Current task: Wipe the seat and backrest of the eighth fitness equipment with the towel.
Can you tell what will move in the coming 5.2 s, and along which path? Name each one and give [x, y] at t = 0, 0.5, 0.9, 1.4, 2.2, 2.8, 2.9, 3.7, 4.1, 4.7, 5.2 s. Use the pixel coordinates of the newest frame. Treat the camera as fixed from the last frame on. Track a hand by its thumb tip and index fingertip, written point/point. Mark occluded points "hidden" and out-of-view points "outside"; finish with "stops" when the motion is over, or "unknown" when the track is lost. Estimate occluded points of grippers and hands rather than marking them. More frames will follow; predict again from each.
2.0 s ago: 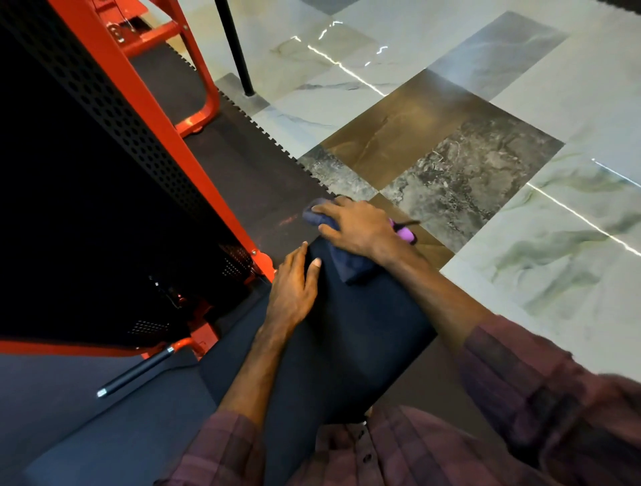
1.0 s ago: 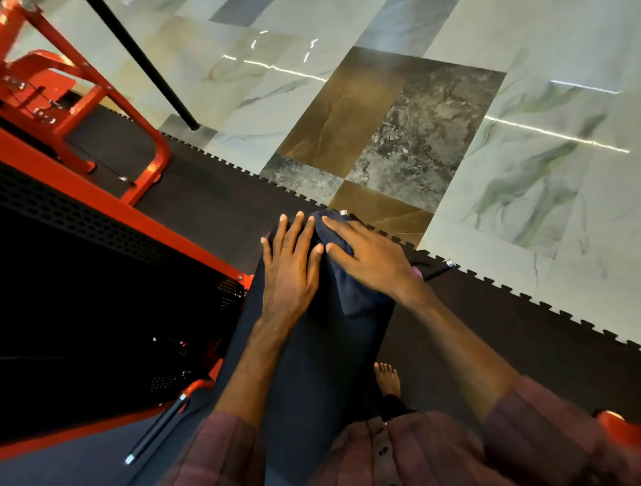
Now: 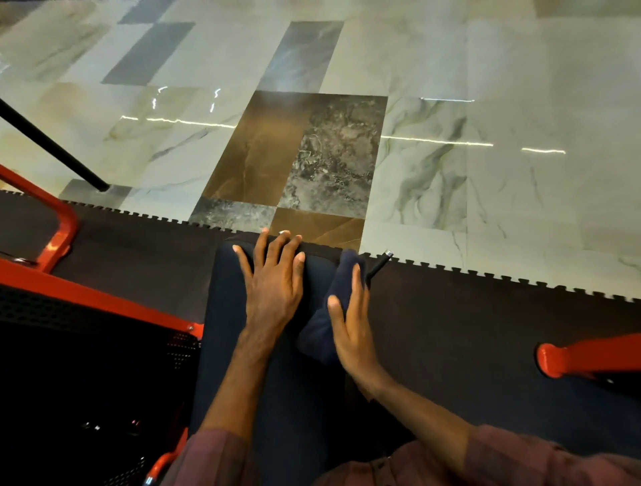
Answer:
dark blue and purple towel: [334, 309] [336, 362] [339, 397] [342, 401] [342, 464] outside outside outside outside outside outside
left hand: [297, 254]/[295, 238] [311, 302]/[295, 272] [317, 357]/[296, 327] [320, 409]/[299, 380] [313, 465]/[291, 439] outside/[283, 484] outside outside outside outside outside
right hand: [334, 301]/[357, 270] [338, 341]/[359, 309] [334, 375]/[356, 341] [336, 394]/[354, 362] [332, 459]/[350, 423] [334, 480]/[351, 444] outside/[346, 465] outside outside outside outside

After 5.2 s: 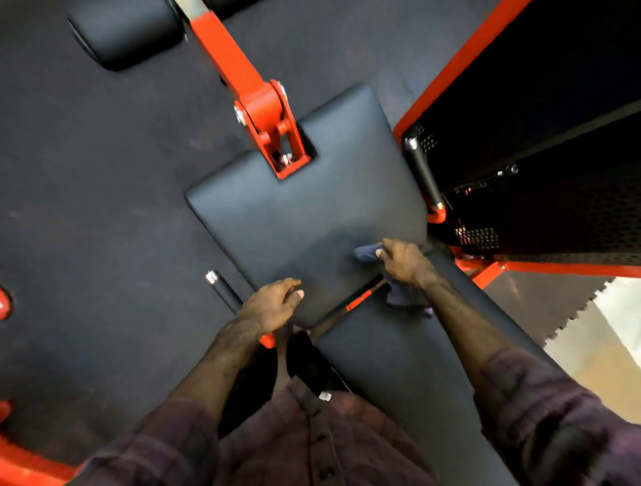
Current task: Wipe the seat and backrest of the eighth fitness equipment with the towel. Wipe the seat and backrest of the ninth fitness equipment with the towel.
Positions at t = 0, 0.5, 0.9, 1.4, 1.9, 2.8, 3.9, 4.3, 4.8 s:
dark blue and purple towel: [396, 279] [238, 135] outside outside outside outside outside outside outside
left hand: [300, 288]/[294, 281] [96, 96]/[114, 89] outside outside outside outside outside outside outside
right hand: [380, 250]/[381, 252] [204, 79]/[223, 82] outside outside outside outside outside outside outside

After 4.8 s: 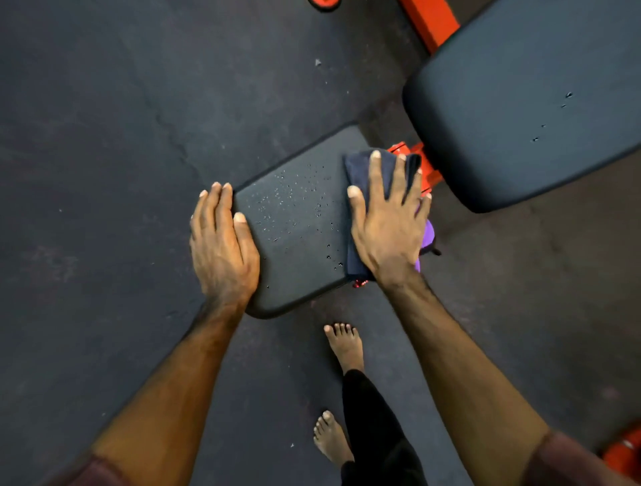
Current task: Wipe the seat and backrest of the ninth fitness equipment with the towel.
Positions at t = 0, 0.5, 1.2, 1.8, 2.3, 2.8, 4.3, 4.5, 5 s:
dark blue and purple towel: [383, 208] [369, 212] [367, 179] [333, 162] [332, 192] [349, 212] [350, 219] [331, 174] [317, 173]
right hand: [356, 197]/[380, 164] [348, 198]/[359, 162] [358, 143]/[375, 121] [310, 153]/[310, 125] [308, 188]/[301, 153] [330, 204]/[328, 167] [331, 216]/[323, 179] [303, 163]/[306, 131] [286, 172]/[276, 142]

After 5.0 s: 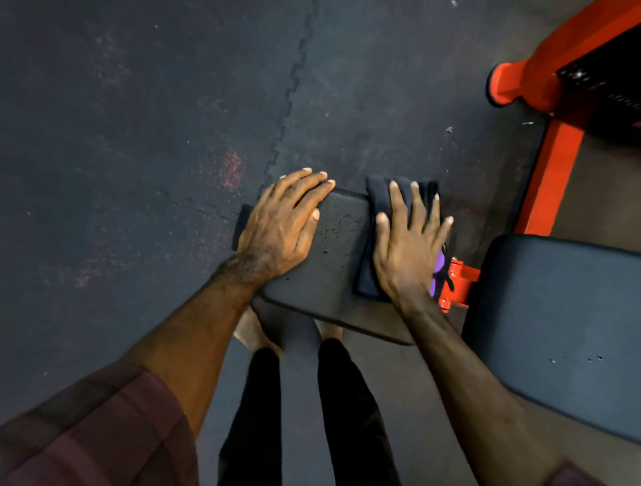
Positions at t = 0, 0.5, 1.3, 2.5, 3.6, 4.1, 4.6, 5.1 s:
dark blue and purple towel: [401, 235] [386, 225] [371, 257] [324, 253] [302, 292] [294, 264] [304, 231] [332, 214]
left hand: [312, 209]/[323, 178] [287, 227]/[281, 192] [276, 232]/[268, 200] [257, 267]/[255, 239] [246, 315]/[244, 290] [235, 306]/[246, 294] [252, 272]/[251, 253] [282, 205]/[278, 182]
right hand: [381, 213]/[394, 184] [370, 205]/[384, 174] [354, 262]/[349, 225] [290, 252]/[290, 212] [288, 321]/[251, 301] [243, 303]/[255, 279] [254, 237]/[262, 220] [305, 179]/[313, 172]

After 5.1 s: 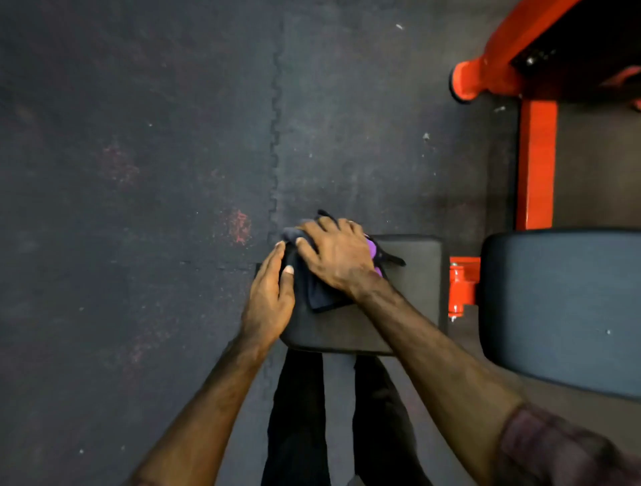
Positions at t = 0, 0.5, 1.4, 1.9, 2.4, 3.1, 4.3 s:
dark blue and purple towel: [333, 263] [379, 264] [439, 279] [434, 339] [391, 350] [289, 346] hidden
left hand: [288, 267]/[281, 246] [342, 237]/[340, 236] [411, 254]/[416, 232] [405, 258]/[420, 233] [374, 258]/[395, 238] [358, 265]/[379, 241] unknown
right hand: [303, 241]/[308, 230] [363, 236]/[369, 230] [442, 265]/[452, 244] [447, 322]/[458, 308] [412, 355]/[431, 369] [317, 350]/[345, 361] unknown

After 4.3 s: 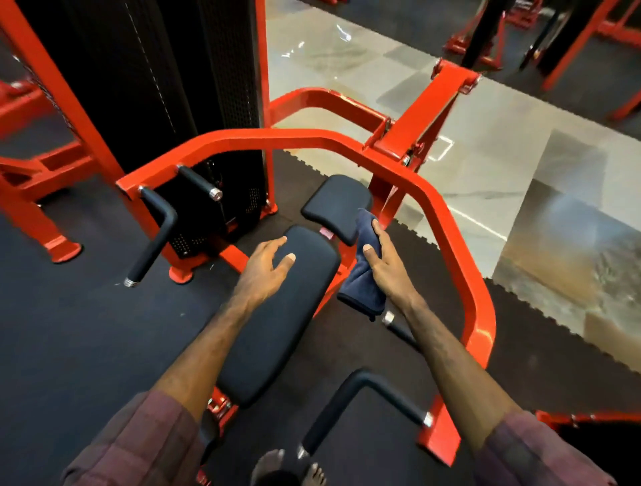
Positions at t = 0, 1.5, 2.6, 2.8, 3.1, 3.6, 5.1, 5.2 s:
dark blue and purple towel: [365, 269] [356, 195] [332, 201] [331, 201] [346, 218] [354, 217] [367, 214] [366, 217]
left hand: [291, 256]/[284, 239] [314, 224]/[302, 205] [320, 235]/[304, 222] stops
right hand: [367, 246]/[374, 222] [346, 193]/[341, 175] [323, 219]/[307, 214] [319, 218]/[303, 212] [345, 240]/[326, 229] [356, 235]/[347, 210] [377, 191]/[376, 188] [375, 195]/[375, 191]

